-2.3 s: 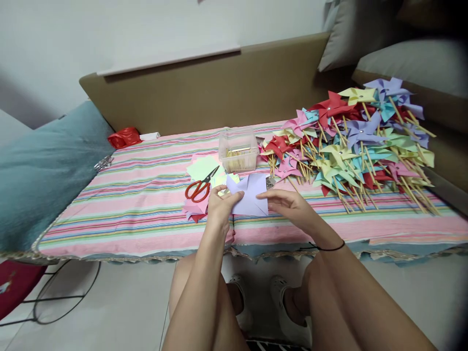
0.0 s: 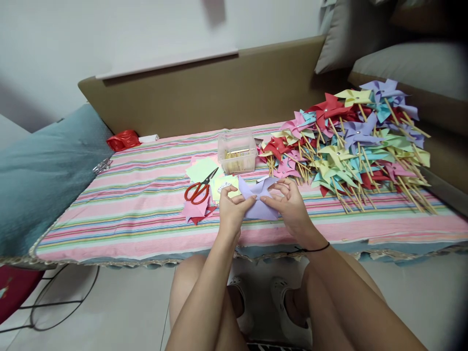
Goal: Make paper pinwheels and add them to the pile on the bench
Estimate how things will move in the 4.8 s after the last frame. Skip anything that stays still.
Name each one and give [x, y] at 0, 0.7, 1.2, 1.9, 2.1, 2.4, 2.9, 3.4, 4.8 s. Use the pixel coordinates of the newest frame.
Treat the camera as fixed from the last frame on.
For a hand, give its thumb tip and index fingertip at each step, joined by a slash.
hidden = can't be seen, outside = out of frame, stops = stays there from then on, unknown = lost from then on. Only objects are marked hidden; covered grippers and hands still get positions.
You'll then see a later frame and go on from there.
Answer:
purple paper pinwheel: [259, 199] [260, 199] [262, 199] [262, 200] [262, 202] [263, 216] [262, 224] [245, 191] [259, 195]
left hand: [259, 195]/[235, 191] [262, 196]/[237, 190] [263, 196]/[240, 187] [261, 197]/[238, 188] [261, 201]/[240, 189] [259, 212]/[245, 193] [258, 224]/[248, 201] [242, 192]/[227, 186] [259, 198]/[236, 192]
right hand: [262, 197]/[278, 183] [261, 196]/[277, 179] [263, 196]/[281, 181] [262, 197]/[279, 181] [262, 199]/[278, 182] [260, 212]/[268, 190] [257, 219]/[261, 194] [269, 191]/[270, 178] [262, 199]/[269, 187]

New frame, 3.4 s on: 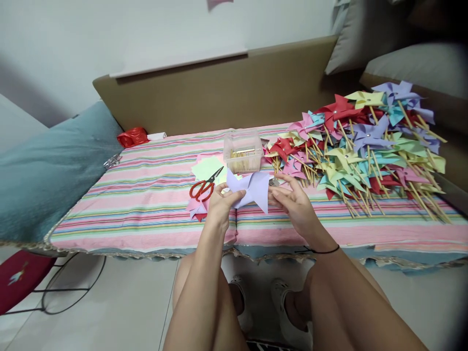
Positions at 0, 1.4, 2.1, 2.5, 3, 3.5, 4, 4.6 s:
purple paper pinwheel: [250, 189] [264, 194] [259, 193] [259, 192] [259, 192] [262, 191] [266, 193] [266, 193]
left hand: [247, 190]/[232, 184] [263, 197]/[240, 190] [259, 195]/[237, 190] [257, 193]/[234, 189] [259, 193]/[236, 190] [262, 194]/[238, 190] [264, 197]/[241, 190] [265, 196]/[242, 189]
right hand: [274, 190]/[275, 177] [267, 198]/[274, 186] [264, 200]/[273, 196] [273, 191]/[270, 189] [265, 198]/[269, 191] [265, 194]/[284, 185] [266, 196]/[278, 184] [266, 193]/[282, 182]

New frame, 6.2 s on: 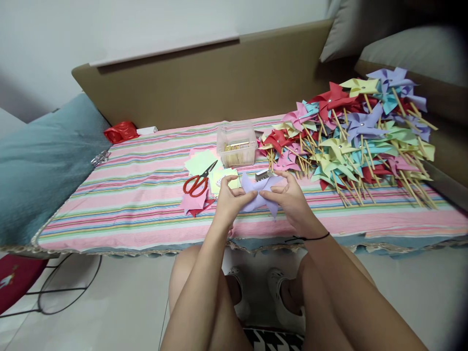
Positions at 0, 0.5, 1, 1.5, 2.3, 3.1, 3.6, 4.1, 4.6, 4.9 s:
purple paper pinwheel: [260, 193] [253, 190] [226, 177] [227, 178] [226, 178] [240, 179] [243, 180] stops
left hand: [259, 192]/[238, 179] [251, 190]/[230, 180] [225, 176]/[205, 172] [224, 177]/[206, 173] [224, 176]/[205, 174] [240, 180]/[217, 175] [249, 181]/[225, 175] stops
right hand: [260, 191]/[274, 173] [268, 179]/[275, 171] [266, 177]/[263, 180] [263, 178]/[262, 183] [259, 178]/[259, 181] [259, 180]/[258, 179] [254, 182]/[251, 185] stops

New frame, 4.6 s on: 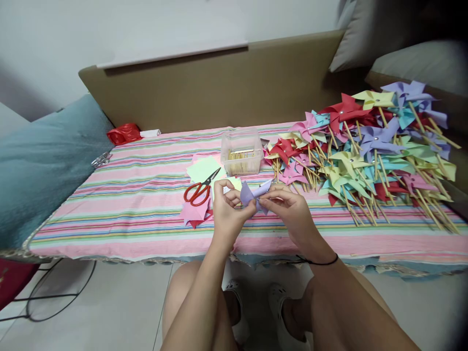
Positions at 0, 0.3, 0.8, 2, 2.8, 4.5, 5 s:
purple paper pinwheel: [254, 195] [254, 196] [252, 195] [256, 202] [258, 199] [206, 190] [210, 188]
left hand: [256, 201]/[233, 191] [257, 201]/[232, 190] [256, 200]/[230, 190] [257, 203]/[232, 189] [256, 197]/[237, 188] [203, 184]/[196, 183] [207, 183]/[200, 184]
right hand: [260, 201]/[260, 200] [260, 201]/[261, 201] [260, 199]/[264, 199] [260, 204]/[279, 172] [263, 200]/[276, 177] [215, 149]/[218, 147] [219, 139]/[220, 140]

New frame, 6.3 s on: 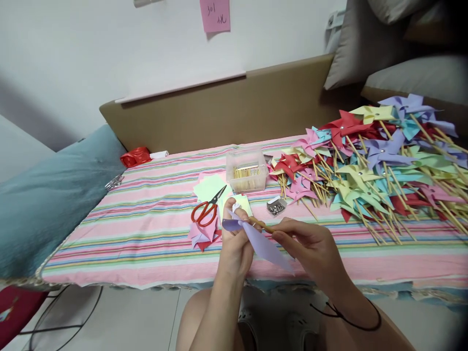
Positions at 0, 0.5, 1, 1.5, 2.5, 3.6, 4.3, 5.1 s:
purple paper pinwheel: [252, 236] [254, 232] [257, 240] [254, 243] [249, 211] [259, 201] [259, 200] [262, 196]
wooden stick: [266, 229] [267, 227] [271, 234] [268, 236] [264, 231] [270, 221] [269, 223] [270, 219]
left hand: [251, 223]/[231, 200] [254, 221]/[232, 201] [252, 224]/[228, 197] [250, 222]/[226, 196] [246, 207]/[228, 202] [264, 214]/[240, 203] [265, 214]/[251, 210] [276, 218]/[270, 212]
right hand: [272, 232]/[264, 235] [271, 234]/[265, 230] [279, 237]/[264, 227] [275, 240]/[260, 231] [266, 235]/[269, 247] [270, 229]/[273, 239] [268, 231]/[271, 241] [272, 228]/[271, 234]

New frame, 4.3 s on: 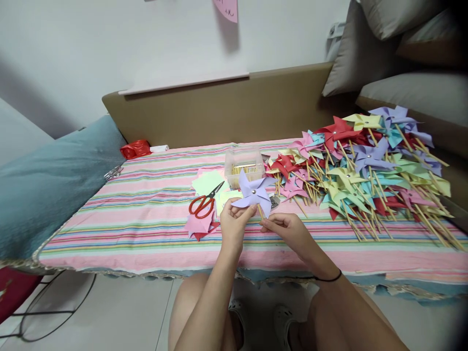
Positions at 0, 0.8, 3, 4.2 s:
purple paper pinwheel: [254, 192] [256, 189] hidden [328, 168]
small metal pin: [254, 192] [256, 189] hidden [328, 168]
left hand: [258, 205]/[246, 201] [268, 209]/[263, 205] [265, 196]/[261, 199] [213, 194]/[211, 194]

